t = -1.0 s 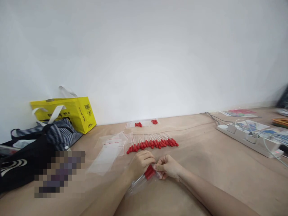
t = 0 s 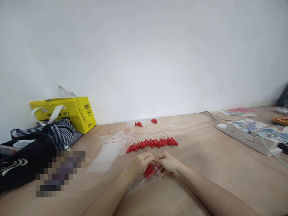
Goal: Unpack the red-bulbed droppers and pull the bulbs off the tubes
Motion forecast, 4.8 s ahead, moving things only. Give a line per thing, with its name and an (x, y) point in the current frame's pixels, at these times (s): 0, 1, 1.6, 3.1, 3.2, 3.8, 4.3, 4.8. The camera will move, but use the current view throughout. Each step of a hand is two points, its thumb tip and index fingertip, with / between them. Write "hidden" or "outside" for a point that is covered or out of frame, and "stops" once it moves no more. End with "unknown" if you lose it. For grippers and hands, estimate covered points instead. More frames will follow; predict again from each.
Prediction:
clear zip bag: (146, 178) (151, 173) (150, 170) stops
bunch of red-bulbed droppers: (149, 173) (151, 173) (153, 170) (163, 162) (163, 163) (185, 137) (179, 138) (178, 139)
bunch of red-bulbed droppers: (146, 171) (146, 167) stops
left hand: (152, 161)/(154, 164) (146, 170)/(148, 155) (147, 178)/(151, 162) (144, 179)/(147, 161) stops
right hand: (153, 164)/(155, 166) (158, 163)/(159, 158) (161, 178)/(158, 167) (167, 165)/(166, 156) (165, 162)/(166, 156) (182, 134)/(187, 135) (177, 137)/(178, 137) (180, 136)/(178, 136)

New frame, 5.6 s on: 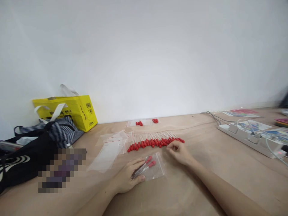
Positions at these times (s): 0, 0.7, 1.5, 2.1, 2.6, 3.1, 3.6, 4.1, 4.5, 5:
clear zip bag: (151, 168) (150, 169) (147, 169) (142, 168) (113, 148) (104, 165) (103, 153) (103, 156) stops
bunch of red-bulbed droppers: (146, 165) (153, 166) (182, 134) (179, 137) (180, 139) (179, 139) (179, 139) hidden hidden hidden
red dropper bulb: hidden hidden hidden hidden hidden (186, 137) (186, 137) (185, 135) (173, 143) (146, 160)
clear dropper tube: hidden hidden hidden hidden hidden (178, 134) (178, 134) (178, 133) (179, 128) (154, 157)
left hand: (145, 179)/(147, 161) (144, 171)/(149, 163) (137, 164)/(136, 165) (135, 161)/(133, 164) (101, 151)/(97, 147) (137, 164)/(134, 147) (118, 151)/(110, 147) (140, 169)/(144, 162) (142, 170)/(145, 161) (147, 163)/(150, 160)
right hand: (169, 149)/(168, 151) (155, 172)/(158, 165) (181, 135)/(181, 134) (177, 137)/(178, 138) (181, 137)/(181, 139) (170, 147)/(167, 143) (161, 182)/(153, 160) (181, 134)/(181, 137) (179, 131)/(179, 133) (150, 159)/(152, 159)

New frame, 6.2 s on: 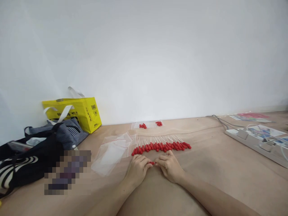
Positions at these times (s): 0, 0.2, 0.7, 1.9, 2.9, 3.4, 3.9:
red dropper bulb: (152, 163) (151, 164) (151, 164) (132, 152) hidden hidden hidden
clear dropper tube: (157, 163) (156, 164) (155, 164) (163, 155) (163, 158) stops
red dropper bulb: hidden hidden hidden hidden (140, 159) (148, 164) (150, 169)
clear dropper tube: hidden hidden hidden hidden (149, 151) (154, 163) (155, 169)
left hand: (152, 163)/(151, 166) (151, 164)/(149, 167) (149, 163)/(149, 169) (137, 153)/(134, 153) (137, 161)/(137, 164) (145, 164)/(145, 165) (150, 169)/(148, 174)
right hand: (158, 162)/(156, 165) (157, 163)/(156, 167) (158, 164)/(157, 168) (165, 155)/(163, 159) (164, 158)/(164, 158) (156, 163)/(153, 162) (158, 169)/(156, 171)

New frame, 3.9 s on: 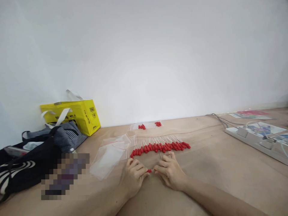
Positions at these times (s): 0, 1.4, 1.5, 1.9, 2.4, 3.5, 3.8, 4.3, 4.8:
red dropper bulb: (149, 171) (137, 161) (136, 160) (133, 161) hidden hidden hidden hidden hidden
clear dropper tube: (154, 171) (166, 157) (165, 159) (163, 161) stops
red dropper bulb: hidden hidden hidden hidden hidden (150, 168) (151, 172) (143, 169) (136, 160)
clear dropper tube: hidden hidden hidden hidden hidden (156, 167) (156, 171) (166, 162) (168, 156)
left hand: (148, 171)/(147, 176) (136, 163)/(138, 158) (137, 162)/(138, 161) (137, 163)/(135, 161) (144, 155)/(144, 149) (149, 172)/(151, 167) (150, 171)/(151, 174) (144, 169)/(146, 171) (136, 161)/(138, 158)
right hand: (157, 171)/(156, 173) (172, 162)/(169, 161) (171, 161)/(167, 160) (168, 160)/(162, 159) (166, 158)/(162, 162) (158, 168)/(153, 166) (158, 170)/(156, 172) (167, 162)/(163, 164) (174, 158)/(168, 158)

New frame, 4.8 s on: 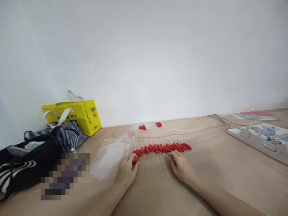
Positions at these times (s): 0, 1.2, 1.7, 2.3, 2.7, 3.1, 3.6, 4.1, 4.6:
clear dropper tube: (168, 157) (166, 163) stops
red dropper bulb: hidden (137, 156) (152, 167) (152, 174) (131, 160) (127, 160) (126, 162) (129, 164) (129, 164)
clear dropper tube: hidden (146, 148) (158, 166) (157, 173) (169, 156) (170, 160) (169, 161) (169, 163) (168, 164)
left hand: (136, 161)/(138, 158) (138, 156)/(140, 155) (148, 168)/(150, 167) (149, 172)/(150, 178) (129, 162)/(133, 159) (127, 162)/(127, 162) (130, 161)/(131, 162) (154, 153)/(154, 149) (156, 146)/(157, 148)
right hand: (174, 159)/(168, 159) (167, 157)/(163, 152) (158, 167)/(152, 164) (158, 172)/(157, 174) (174, 158)/(168, 157) (174, 159)/(173, 163) (166, 164)/(165, 166) (171, 157)/(168, 153) (175, 153)/(172, 147)

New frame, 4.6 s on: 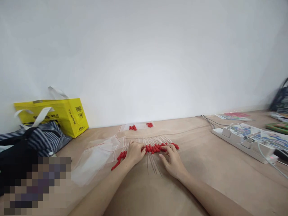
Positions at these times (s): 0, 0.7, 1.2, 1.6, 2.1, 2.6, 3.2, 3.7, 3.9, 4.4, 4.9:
red dropper bulb: (143, 148) (136, 175) (136, 178) (137, 180) (137, 181) (137, 181) (124, 168) (113, 161) (113, 162) stops
clear dropper tube: (144, 142) (143, 173) (142, 176) (143, 178) (143, 179) (144, 179) (157, 159) (159, 161) (158, 162) (160, 169) hidden
red-bulbed dropper: hidden hidden hidden hidden hidden hidden hidden hidden hidden (158, 148) (146, 153)
left hand: (144, 148)/(146, 150) (129, 178)/(135, 179) (134, 177)/(135, 181) (133, 178)/(135, 185) (132, 180)/(135, 187) (132, 181)/(135, 188) (123, 169)/(127, 168) (116, 162)/(114, 164) (115, 161)/(115, 164) (111, 159)/(111, 161) (139, 158)/(141, 159)
right hand: (162, 154)/(161, 149) (145, 170)/(139, 171) (147, 173)/(143, 178) (146, 176)/(144, 179) (146, 177)/(144, 180) (147, 177)/(143, 179) (161, 161)/(155, 159) (165, 162)/(159, 163) (161, 162)/(156, 166) (159, 151)/(157, 149) (153, 158)/(151, 157)

